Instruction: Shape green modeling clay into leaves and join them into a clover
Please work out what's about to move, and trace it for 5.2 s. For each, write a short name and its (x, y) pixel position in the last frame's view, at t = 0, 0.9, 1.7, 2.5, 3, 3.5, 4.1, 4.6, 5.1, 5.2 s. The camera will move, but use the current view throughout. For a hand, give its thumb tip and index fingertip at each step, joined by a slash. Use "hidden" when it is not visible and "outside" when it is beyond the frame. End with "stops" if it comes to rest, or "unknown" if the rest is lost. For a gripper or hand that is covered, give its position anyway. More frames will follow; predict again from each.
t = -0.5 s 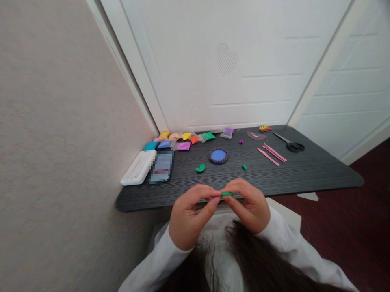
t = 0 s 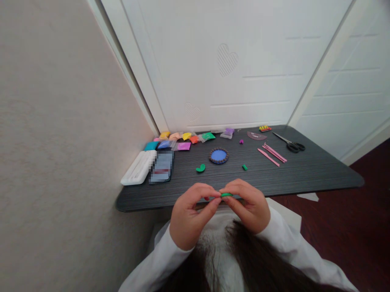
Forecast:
flattened green clay piece: (226, 195) (225, 193) (224, 192) (216, 188) (220, 190) (221, 193) (224, 194) (224, 197) stops
left hand: (217, 202)/(220, 198) (217, 200)/(220, 194) (215, 200)/(218, 195) (210, 190)/(209, 185) (215, 196)/(214, 186) (217, 198)/(218, 192) (218, 202)/(220, 196) (220, 203)/(217, 191) (221, 203)/(218, 188) (220, 204)/(216, 186)
right hand: (226, 199)/(219, 194) (227, 197)/(222, 196) (227, 197)/(222, 193) (226, 199)/(224, 180) (225, 197)/(222, 188) (227, 200)/(223, 192) (227, 199)/(223, 194) (228, 201)/(223, 197) stops

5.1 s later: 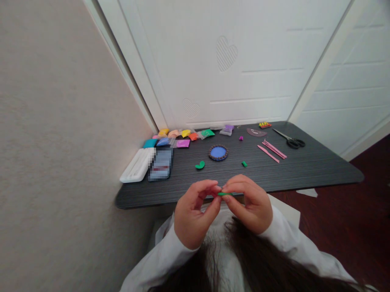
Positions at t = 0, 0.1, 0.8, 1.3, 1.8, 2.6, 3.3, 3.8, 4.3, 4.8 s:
left hand: (220, 199)/(217, 184) (219, 200)/(215, 182) (222, 200)/(212, 177) (220, 203)/(215, 178) (214, 196)/(207, 176) (215, 200)/(207, 178) (214, 199)/(205, 178) (214, 199)/(207, 178) (213, 199)/(208, 179) (214, 198)/(210, 181)

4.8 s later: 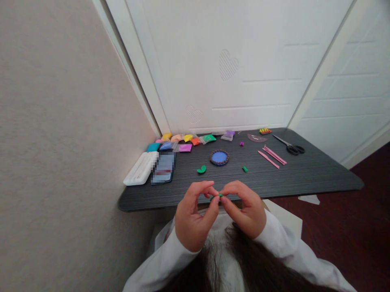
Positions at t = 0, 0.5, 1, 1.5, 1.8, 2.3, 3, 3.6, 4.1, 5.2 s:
right hand: (224, 200)/(220, 197) (224, 200)/(220, 198) (223, 200)/(220, 198) (224, 201)/(220, 198) (224, 201)/(220, 199) (224, 201)/(220, 198) (226, 197)/(223, 194) (227, 197)/(224, 193) (227, 198)/(222, 194) (225, 201)/(221, 188)

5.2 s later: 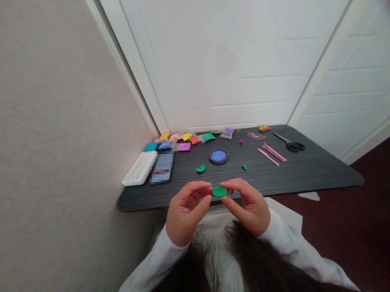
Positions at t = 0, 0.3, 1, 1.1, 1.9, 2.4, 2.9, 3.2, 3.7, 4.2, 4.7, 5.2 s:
left hand: (210, 198)/(210, 187) (211, 206)/(217, 198) (211, 207)/(218, 203) (212, 208)/(218, 204) (211, 207)/(212, 197) (211, 205)/(209, 192) (214, 198)/(210, 185) (214, 195)/(211, 184) (214, 196)/(218, 192) (216, 195)/(218, 190) (214, 197)/(217, 190) (212, 199)/(214, 191)
right hand: (224, 201)/(220, 187) (226, 205)/(221, 191) (227, 206)/(222, 192) (227, 206)/(222, 193) (226, 206)/(221, 194) (225, 204)/(220, 190) (224, 202)/(216, 190) (222, 200)/(215, 189) (225, 192)/(220, 188) (225, 191)/(220, 189) (226, 192)/(221, 189) (227, 195)/(222, 192)

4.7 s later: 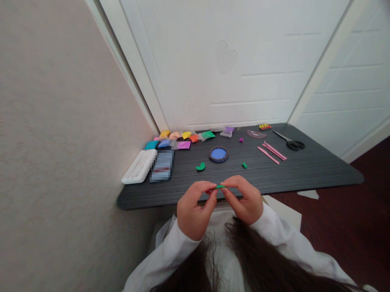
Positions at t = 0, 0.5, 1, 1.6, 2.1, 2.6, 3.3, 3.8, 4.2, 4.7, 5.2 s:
flattened green clay piece: (220, 187) (221, 190) (225, 198) (228, 200) (228, 204) (229, 208) (226, 206) stops
left hand: (214, 195)/(216, 188) (212, 197)/(214, 189) (214, 203)/(221, 199) (216, 204)/(223, 201) unknown
right hand: (225, 190)/(221, 187) (227, 193)/(222, 190) (229, 197)/(224, 193) (230, 199)/(223, 195) (242, 190)/(234, 193) (238, 206)/(238, 208) (232, 211)/(232, 209) (234, 212)/(230, 209) (234, 208)/(231, 210) stops

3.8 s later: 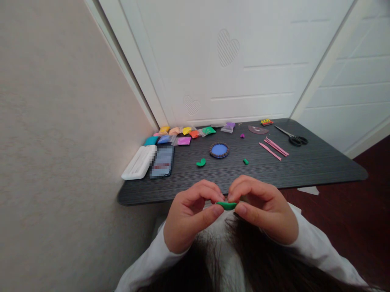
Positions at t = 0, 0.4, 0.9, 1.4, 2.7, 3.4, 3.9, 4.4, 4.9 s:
flattened green clay piece: (227, 205) (226, 206) (225, 204) (226, 203) (229, 203) (227, 203) (224, 198) (223, 196) (221, 191)
left hand: (223, 209)/(224, 207) (223, 210)/(226, 207) (223, 208)/(226, 205) (223, 207)/(225, 206) (226, 211)/(224, 208) (222, 206)/(222, 205) (216, 199)/(214, 198) (214, 197)/(213, 196) (214, 195)/(214, 189)
right hand: (235, 210)/(230, 206) (234, 206)/(232, 207) (233, 205)/(231, 207) (231, 205)/(229, 206) (228, 207)/(226, 205) (232, 204)/(230, 205) (229, 204)/(226, 202) (228, 202)/(224, 197) (232, 200)/(222, 192)

